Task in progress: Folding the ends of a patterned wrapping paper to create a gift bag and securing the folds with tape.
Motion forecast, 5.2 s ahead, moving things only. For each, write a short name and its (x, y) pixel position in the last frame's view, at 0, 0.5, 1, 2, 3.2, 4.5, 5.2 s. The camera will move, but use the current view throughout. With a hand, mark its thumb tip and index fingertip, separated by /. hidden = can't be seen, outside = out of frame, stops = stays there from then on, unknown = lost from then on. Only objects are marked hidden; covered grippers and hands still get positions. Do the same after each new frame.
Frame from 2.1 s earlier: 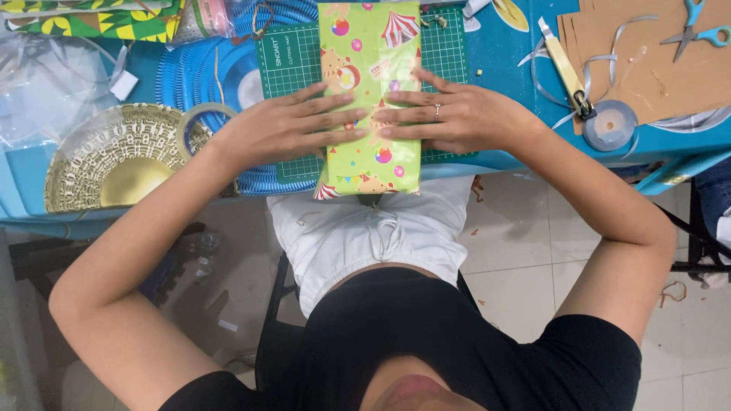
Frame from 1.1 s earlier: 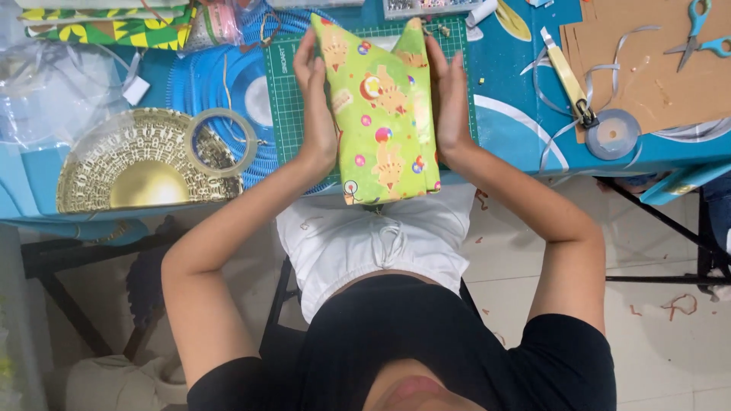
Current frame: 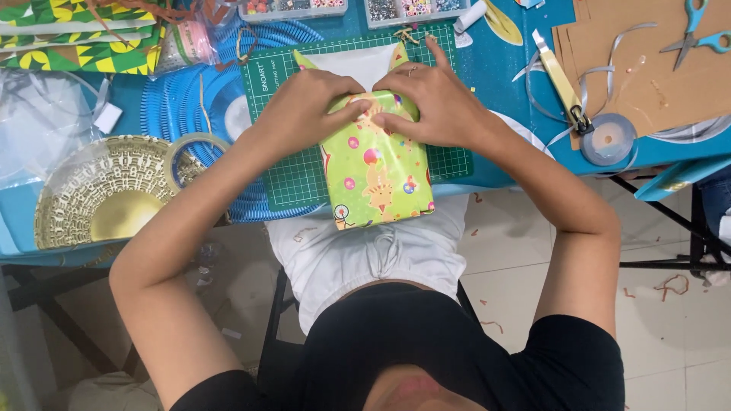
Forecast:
box wrapped in green circus-patterned paper: (370, 139) (365, 163) (363, 164) (365, 171) (359, 173) (359, 166) (357, 172)
left hand: (366, 104)/(362, 101) (367, 135)/(354, 137) (360, 126)/(353, 133) (313, 152)/(302, 101) (324, 163)/(347, 134) (357, 142)/(354, 129) (348, 137)/(279, 89)
right hand: (374, 121)/(375, 93) (374, 151)/(371, 125) (377, 154)/(359, 115) (424, 152)/(412, 99) (407, 161)/(396, 111) (382, 97)/(412, 104) (381, 142)/(375, 113)

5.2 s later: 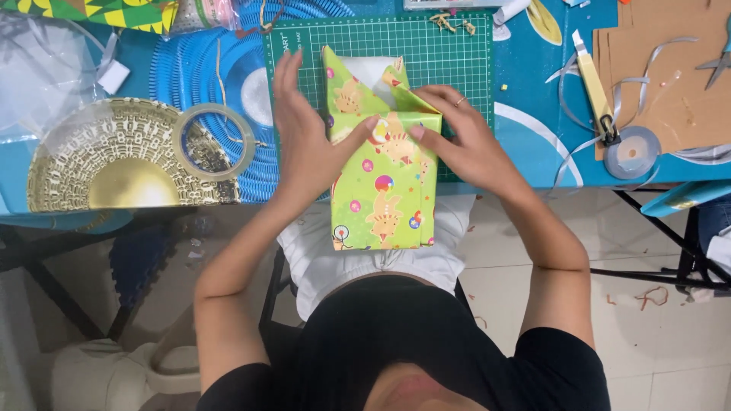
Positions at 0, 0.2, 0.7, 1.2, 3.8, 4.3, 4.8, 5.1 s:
box wrapped in green circus-patterned paper: (382, 158) (375, 156) (379, 104) (377, 94) (414, 91) (407, 89) (400, 90) (408, 86)
left hand: (376, 120)/(307, 58) (373, 141)/(285, 75) (385, 160)/(285, 21) (364, 89)/(290, 18) (381, 82)/outside (371, 83)/(353, 38) (362, 82)/(356, 30) (388, 89)/(359, 22)
right hand: (412, 128)/(405, 97) (412, 147)/(409, 100) (426, 162)/(443, 115) (416, 119)/(520, 44) unknown

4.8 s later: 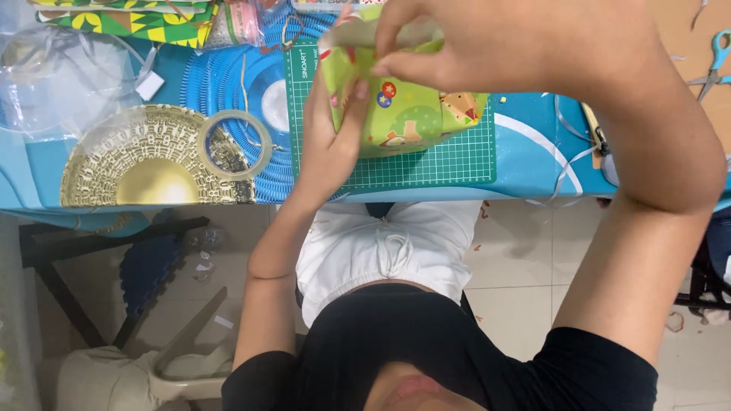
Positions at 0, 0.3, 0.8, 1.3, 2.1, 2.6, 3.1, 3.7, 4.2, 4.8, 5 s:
box wrapped in green circus-patterned paper: (397, 91) (404, 88) (411, 86) (391, 80) (388, 80) (393, 80) (403, 71) (399, 76) (406, 67) (399, 63) (400, 63)
left hand: (363, 82)/(359, 40) (386, 86)/(362, 32) (397, 96)/(352, 36) (364, 76)/(314, 40) (386, 157)/(331, 77) (400, 148)/(379, 98) (359, 135)/(408, 156) (403, 157)/(428, 145) (436, 125)/(434, 69) (435, 127)/(423, 86) (435, 125)/(424, 84)
right hand: (388, 61)/(397, 42) (386, 74)/(392, 55) (377, 92)/(383, 78) (508, 114)/(600, 26) (417, 144)/(401, 118) (438, 122)/(487, 45) (447, 122)/(512, 43) (420, 128)/(507, 55) (418, 127)/(507, 45) (429, 130)/(436, 68) (430, 130)/(436, 67)

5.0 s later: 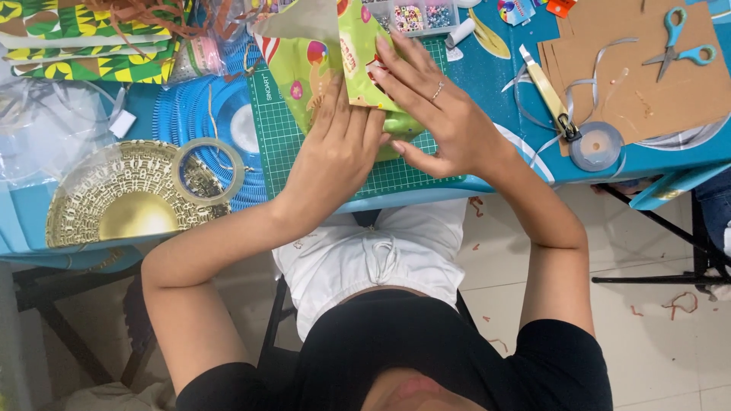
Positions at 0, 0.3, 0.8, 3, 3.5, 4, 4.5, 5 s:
box wrapped in green circus-patterned paper: (348, 74) (345, 76) (342, 86) (337, 83) stops
left hand: (394, 128)/(375, 92) (387, 128)/(363, 137) (394, 128)/(364, 108) unknown
right hand: (386, 134)/(377, 74) (386, 130)/(370, 80) (391, 132)/(376, 99) (376, 127)/(359, 94) (369, 125)/(355, 96) (375, 129)/(360, 100) stops

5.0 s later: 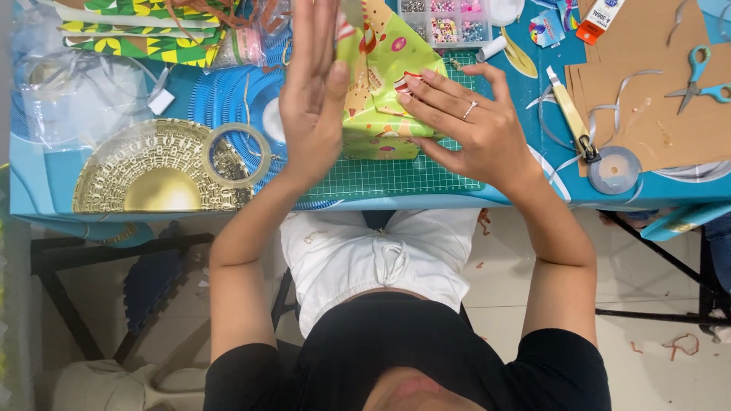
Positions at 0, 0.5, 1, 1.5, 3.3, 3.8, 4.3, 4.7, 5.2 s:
box wrapped in green circus-patterned paper: (382, 82) (389, 80) (391, 80) (385, 76) (389, 72) (391, 67) (394, 81) (395, 92) (396, 90)
left hand: (344, 63)/outside (380, 97)/(335, 31) (392, 118)/(349, 40) (378, 88)/(327, 32) (405, 122)/(402, 103) (405, 116)/(404, 100) (406, 113)/(398, 98) (403, 110)/(392, 97) (402, 106)/(390, 98)
right hand: (406, 127)/(400, 98) (410, 124)/(402, 94) (410, 125)/(401, 95) (413, 104)/(385, 92) unknown

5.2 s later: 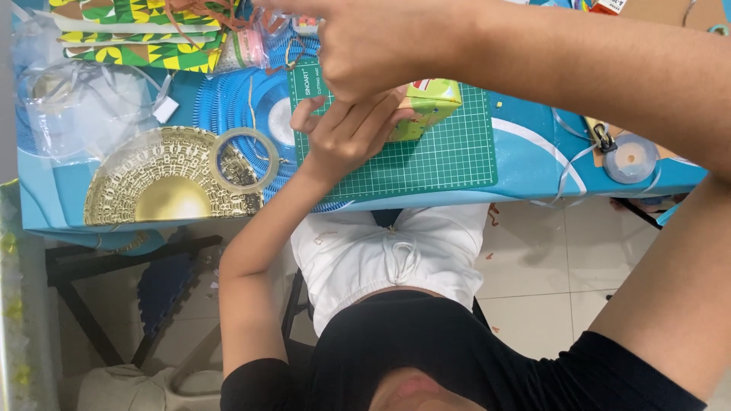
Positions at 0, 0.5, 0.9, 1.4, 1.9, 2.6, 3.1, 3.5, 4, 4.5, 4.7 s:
box wrapped in green circus-patterned paper: (400, 89) (394, 77) (389, 66) (386, 66) (387, 69) (388, 71) (390, 71) (389, 72) (385, 67) (378, 69) (384, 75)
left hand: (407, 106)/(393, 98) (412, 110)/(401, 78) (418, 105)/(397, 61) (413, 104)/(398, 64) (414, 103)/(397, 64) (413, 105)/(400, 62) (412, 102)/(396, 64) (415, 105)/(396, 71) (367, 115)/(359, 88) (341, 77)/(344, 37) (364, 101)/(335, 63)
right hand: (335, 62)/(375, 59) (338, 42)/(362, 27) (377, 61)/(378, 19) (360, 54)/(366, 26) (353, 42)/(355, 24) (349, 22)/(365, 17) (355, 19)/(380, 13) (369, 17)/(383, 11) (359, 79)/outside unknown

